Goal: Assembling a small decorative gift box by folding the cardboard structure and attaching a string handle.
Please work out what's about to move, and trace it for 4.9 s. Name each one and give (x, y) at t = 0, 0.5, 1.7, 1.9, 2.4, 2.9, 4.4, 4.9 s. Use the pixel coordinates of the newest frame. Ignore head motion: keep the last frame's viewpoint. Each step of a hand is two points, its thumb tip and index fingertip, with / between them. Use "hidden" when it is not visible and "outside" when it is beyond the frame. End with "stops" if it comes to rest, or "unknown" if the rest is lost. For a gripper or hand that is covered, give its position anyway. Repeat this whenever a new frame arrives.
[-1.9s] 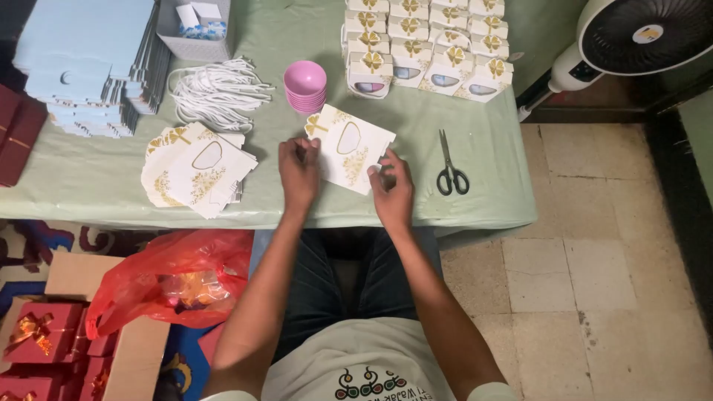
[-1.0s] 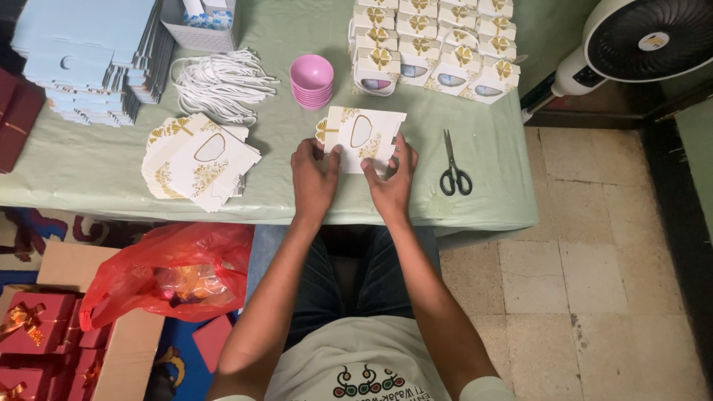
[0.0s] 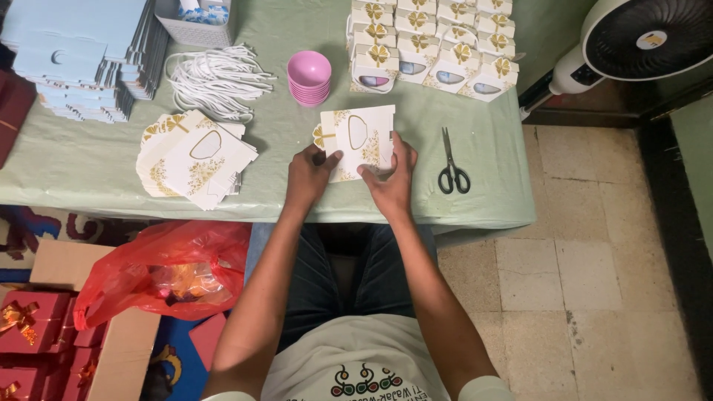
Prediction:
white and gold cardboard gift box: (356, 143) (357, 130) (366, 146) (363, 153) (362, 160) (362, 166) stops
left hand: (339, 154)/(329, 162) (345, 141)/(336, 133) (352, 162)/(341, 168) (359, 164)/(342, 173) (353, 165)/(337, 183) (346, 146)/(341, 163) (348, 149)/(345, 131) (350, 152)/(341, 130)
right hand: (358, 169)/(393, 133) (352, 166)/(387, 138) (374, 159)/(384, 166) (373, 160)/(378, 171) (371, 165)/(373, 173) (396, 154)/(393, 184) (375, 164)/(376, 140) (373, 164)/(379, 140)

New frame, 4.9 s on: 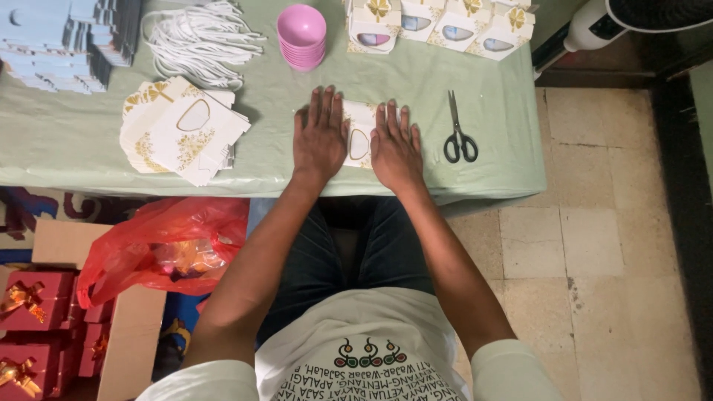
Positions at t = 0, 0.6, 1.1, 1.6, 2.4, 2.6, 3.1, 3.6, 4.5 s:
white and gold cardboard gift box: (358, 135) (359, 135) (362, 129) (360, 136) (336, 131) (344, 135) (345, 137) (331, 142) (338, 184)
left hand: (348, 121)/(339, 96) (356, 129)/(354, 107) (327, 131)/(316, 115) (344, 139)/(309, 100) (366, 170)/(310, 114) (362, 170)/(312, 115) (363, 169)/(313, 120) (352, 148)/(309, 127) (357, 207)/(332, 143)
right hand: (374, 133)/(380, 107) (367, 138)/(364, 114) (390, 142)/(402, 131) (375, 154)/(395, 121) (370, 161)/(382, 147) (377, 169)/(388, 145) (355, 165)/(365, 146) (354, 173)/(369, 135) (354, 198)/(376, 209)

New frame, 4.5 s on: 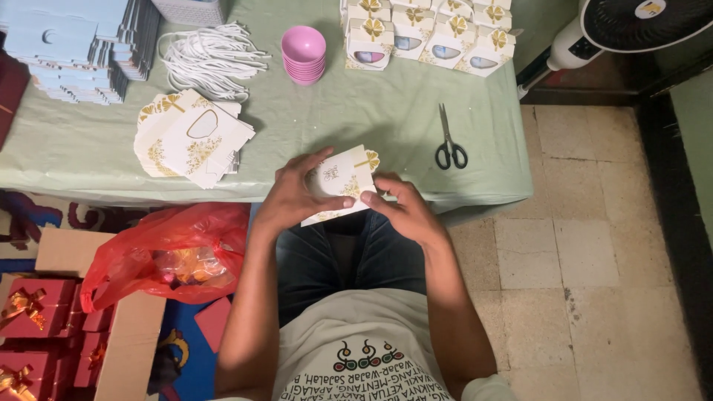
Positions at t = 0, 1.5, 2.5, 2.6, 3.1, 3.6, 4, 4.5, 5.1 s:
white and gold cardboard gift box: (339, 184) (343, 181) (362, 165) (363, 165) (370, 161) (366, 158) (360, 161) (360, 157) (370, 158)
left hand: (356, 205)/(333, 148) (306, 160)/(316, 139) (337, 153)/(348, 139) (340, 151)/(349, 137) (350, 139)/(362, 130) (349, 137)/(354, 126) (348, 137)/(347, 127) (349, 149)/(333, 131) (347, 155)/(336, 131)
right hand: (353, 195)/(373, 206) (379, 176)/(376, 174) (368, 171)/(376, 157) (369, 168)/(379, 163) (379, 161)/(390, 161) (355, 169)/(361, 168) (357, 160)/(359, 166) (353, 158)/(371, 158) (369, 177)/(372, 163)

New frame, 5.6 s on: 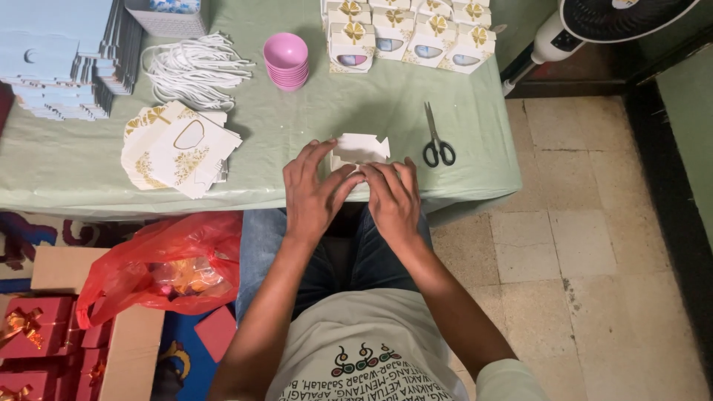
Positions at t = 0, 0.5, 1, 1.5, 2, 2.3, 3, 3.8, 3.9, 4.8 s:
white and gold cardboard gift box: (359, 158) (358, 155) (360, 147) (355, 149) (348, 159) (344, 161) (332, 153) (320, 144) stops
left hand: (361, 176)/(352, 168) (352, 172)/(341, 162) (348, 157)/(342, 142) (323, 147)/(330, 126) (337, 158)/(330, 143) (330, 162)/(327, 147) (321, 147)/(311, 144) (314, 145)/(305, 136) (312, 144)/(306, 137) (306, 150)/(311, 134)
right hand: (365, 174)/(361, 168) (356, 170)/(362, 158) (355, 155)/(352, 132) (349, 165)/(350, 144) (337, 181)/(345, 156) (333, 183)/(342, 148) (324, 173)/(329, 156) (322, 142)/(313, 123) (321, 139)/(313, 118) (322, 149)/(314, 132)

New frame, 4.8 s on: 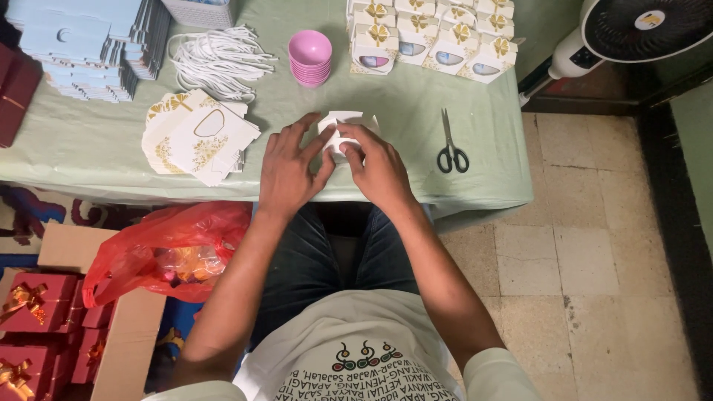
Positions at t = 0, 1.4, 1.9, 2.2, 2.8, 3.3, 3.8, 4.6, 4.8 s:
white and gold cardboard gift box: (344, 136) (342, 136) (344, 140) (347, 140) (354, 142) (357, 140) stops
left hand: (328, 146)/(334, 131) (336, 157)/(333, 131) (346, 138)/(353, 131) (350, 142)/(352, 128) (357, 150)/(359, 148) (363, 151)/(356, 147) (367, 152)/(363, 146) (370, 154)/(367, 143) (362, 145)/(365, 140)
right hand: (343, 146)/(337, 129) (337, 152)/(338, 129) (370, 131)/(361, 118) (365, 139)/(365, 125) (369, 139)/(376, 128) (368, 136)/(382, 128) (371, 134)/(384, 127) (371, 137)/(378, 141) (383, 136)/(377, 127)

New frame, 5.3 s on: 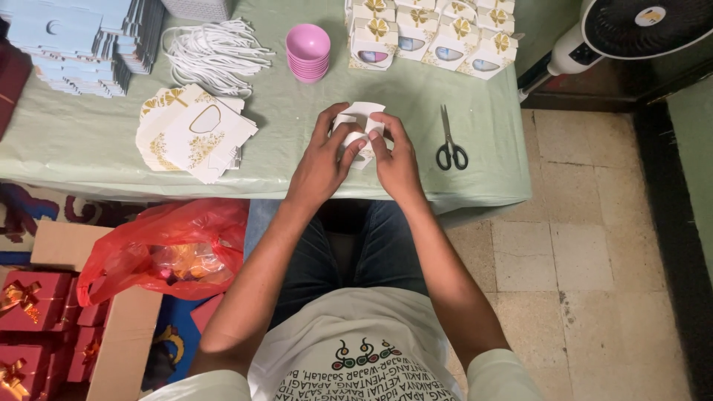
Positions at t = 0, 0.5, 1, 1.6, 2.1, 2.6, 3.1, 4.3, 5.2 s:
white and gold cardboard gift box: (359, 131) (355, 132) (351, 133) (349, 134) (351, 133) (347, 132) (351, 138) (353, 142) (352, 146)
left hand: (366, 140)/(362, 133) (363, 138)/(353, 123) (367, 144)/(358, 122) (363, 141)/(361, 125) (353, 132)/(332, 103) (347, 139)/(335, 120) (353, 147)/(349, 120) (334, 116)/(348, 108) (358, 169)/(342, 128)
right hand: (375, 132)/(374, 115) (372, 136)/(370, 116) (369, 136)/(369, 117) (369, 130)/(351, 110) (373, 126)/(364, 107) (352, 141)/(371, 114) (356, 156)/(368, 124) (358, 154)/(362, 132) (350, 160)/(349, 142)

